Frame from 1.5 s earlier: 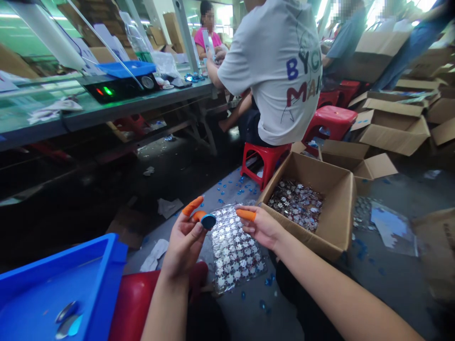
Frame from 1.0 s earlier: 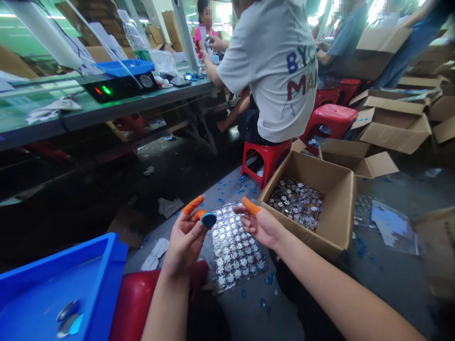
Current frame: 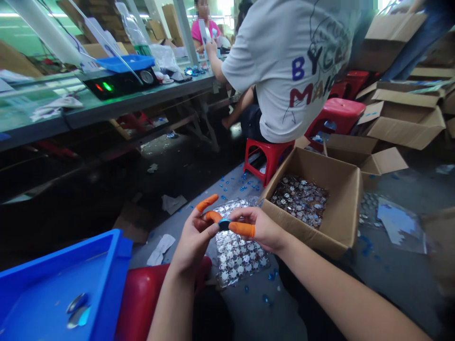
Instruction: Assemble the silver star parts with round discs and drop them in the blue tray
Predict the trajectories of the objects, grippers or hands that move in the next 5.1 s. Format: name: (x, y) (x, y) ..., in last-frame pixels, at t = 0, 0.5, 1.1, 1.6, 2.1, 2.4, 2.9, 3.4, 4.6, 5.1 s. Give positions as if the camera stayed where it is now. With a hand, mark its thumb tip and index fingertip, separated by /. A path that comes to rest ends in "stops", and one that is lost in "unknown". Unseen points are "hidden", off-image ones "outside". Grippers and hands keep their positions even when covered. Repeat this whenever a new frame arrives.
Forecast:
round metal disc: (224, 224) (230, 206) (230, 206) (230, 207) (229, 208) (230, 205) (230, 212) (231, 209) (231, 206) (231, 204)
left hand: (220, 223)/(215, 197) (226, 211)/(228, 209) (229, 212)/(231, 212) (230, 213)/(231, 216) (227, 213)/(228, 216) (226, 210)/(228, 213) (227, 217)/(227, 220) (228, 216)/(229, 216) (228, 210)/(227, 211) (222, 205)/(220, 202)
right hand: (230, 229)/(229, 223) (232, 218)/(229, 212) stops

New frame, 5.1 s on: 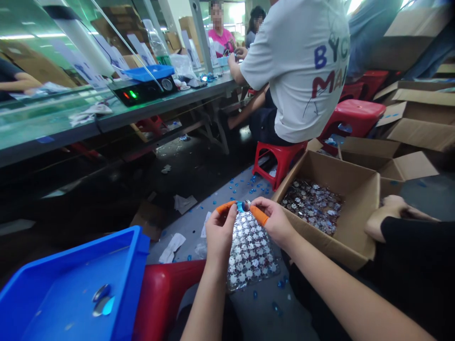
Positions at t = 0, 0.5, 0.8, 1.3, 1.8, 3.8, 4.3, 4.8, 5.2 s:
round metal disc: (245, 206) (248, 206) (249, 205) (249, 201) (249, 200) (225, 285) (226, 323) outside outside
blue protective film: (240, 206) (244, 210) (245, 208) (251, 209) (251, 209) hidden hidden hidden hidden
left hand: (237, 207)/(234, 203) (241, 212)/(241, 206) (243, 213)/(243, 213) (250, 217)/(250, 216) (251, 218)/(251, 216) outside outside/(189, 311) outside/(192, 332) outside/(194, 321)
right hand: (248, 213)/(251, 210) (256, 208)/(255, 208) (255, 207)/(255, 207) (255, 205)/(256, 205) (257, 203)/(260, 209) (241, 293)/(242, 288) (239, 330)/(230, 326) outside outside

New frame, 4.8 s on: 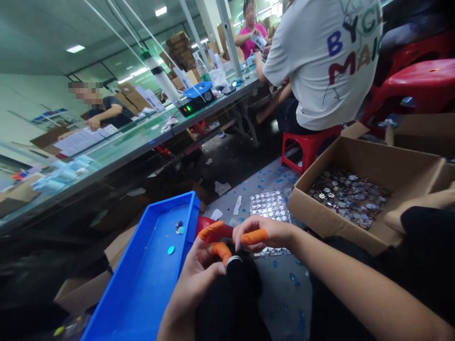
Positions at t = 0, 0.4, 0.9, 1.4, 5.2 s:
round metal disc: (234, 261) (236, 262) (238, 234) (236, 233) hidden
left hand: (228, 263)/(217, 224) (231, 262)/(218, 222) (230, 242)/(218, 220) (230, 238)/(214, 225) unknown
right hand: (244, 242)/(239, 250) (247, 260)/(243, 260) (245, 228)/(242, 234) (243, 226)/(241, 232) (347, 218)/(352, 217)

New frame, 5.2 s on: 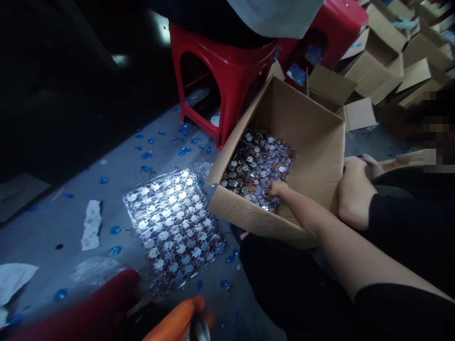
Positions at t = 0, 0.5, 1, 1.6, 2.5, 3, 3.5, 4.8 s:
right hand: (269, 191)/(272, 187) (271, 190)/(274, 187) (273, 166)/(274, 163) unknown

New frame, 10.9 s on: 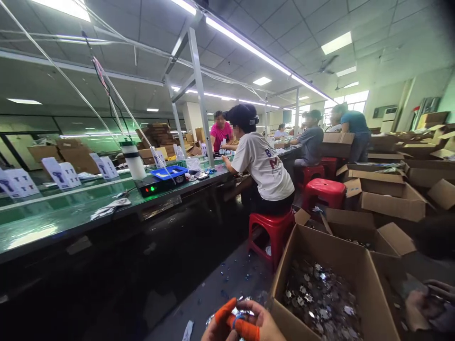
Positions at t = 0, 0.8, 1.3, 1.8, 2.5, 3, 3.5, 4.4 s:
round metal disc with blue film: (237, 320) (238, 302) (235, 308) (236, 312) (236, 312) (236, 311) (235, 310) (238, 304)
right hand: (237, 325)/(236, 310) (237, 314)/(245, 301) (236, 319)/(241, 303) (239, 325)/(238, 311) (239, 323)/(240, 309) unknown

